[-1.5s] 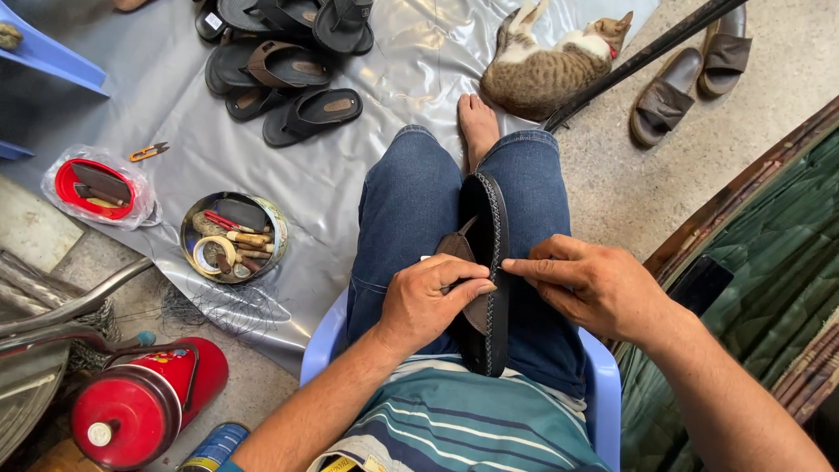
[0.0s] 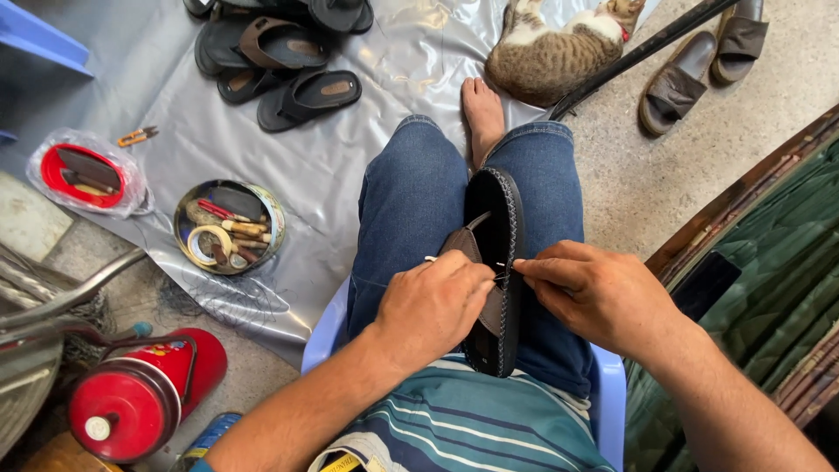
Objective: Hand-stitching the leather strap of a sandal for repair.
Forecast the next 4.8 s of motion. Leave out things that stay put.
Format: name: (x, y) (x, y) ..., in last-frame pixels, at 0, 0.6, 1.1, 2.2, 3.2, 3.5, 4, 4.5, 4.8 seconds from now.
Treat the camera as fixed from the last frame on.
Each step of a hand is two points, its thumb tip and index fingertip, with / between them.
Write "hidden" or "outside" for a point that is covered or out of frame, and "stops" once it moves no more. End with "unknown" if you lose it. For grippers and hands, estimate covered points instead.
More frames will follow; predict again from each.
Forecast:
stitching awl: (515, 267) (517, 265) (581, 261) (513, 288) (557, 272) (563, 268) (574, 273) (587, 291) (631, 217)
thin white thread: hidden (494, 267) (540, 261) (475, 281) (495, 269) (541, 269) (517, 269) (531, 297) (437, 248)
left hand: (485, 282)/(487, 279) (486, 267)/(495, 250) (497, 266)/(517, 248) (474, 293)/(478, 250) (456, 307)/(452, 293) (509, 387)/(524, 361) (515, 292)/(494, 255) (514, 299)/(519, 262) (248, 214)/(256, 204)
right hand: (536, 284)/(520, 269) (534, 283)/(520, 269) (612, 291)/(573, 258) (496, 291)/(486, 282) (530, 279)/(532, 270) (531, 273)/(532, 267) (536, 269)/(532, 264) (542, 303)/(545, 303) (629, 238)/(600, 206)

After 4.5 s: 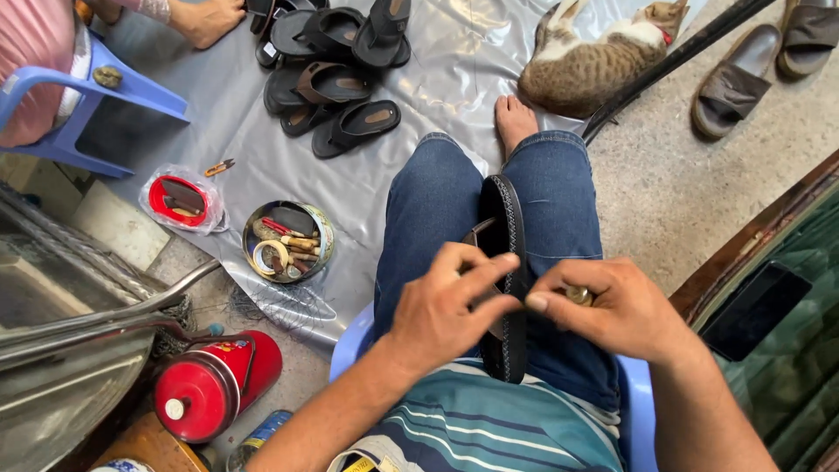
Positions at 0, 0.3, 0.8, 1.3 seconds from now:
stitching awl: (575, 294) (615, 220) (522, 272) (520, 269)
thin white thread: (522, 299) (440, 255) hidden hidden
left hand: (508, 301)/(511, 266) (276, 224)/(283, 216) (500, 294)/(493, 261) (504, 285)/(503, 272)
right hand: (531, 304)/(534, 305) (612, 239)/(586, 210) (553, 295)/(519, 269) (554, 290)/(521, 266)

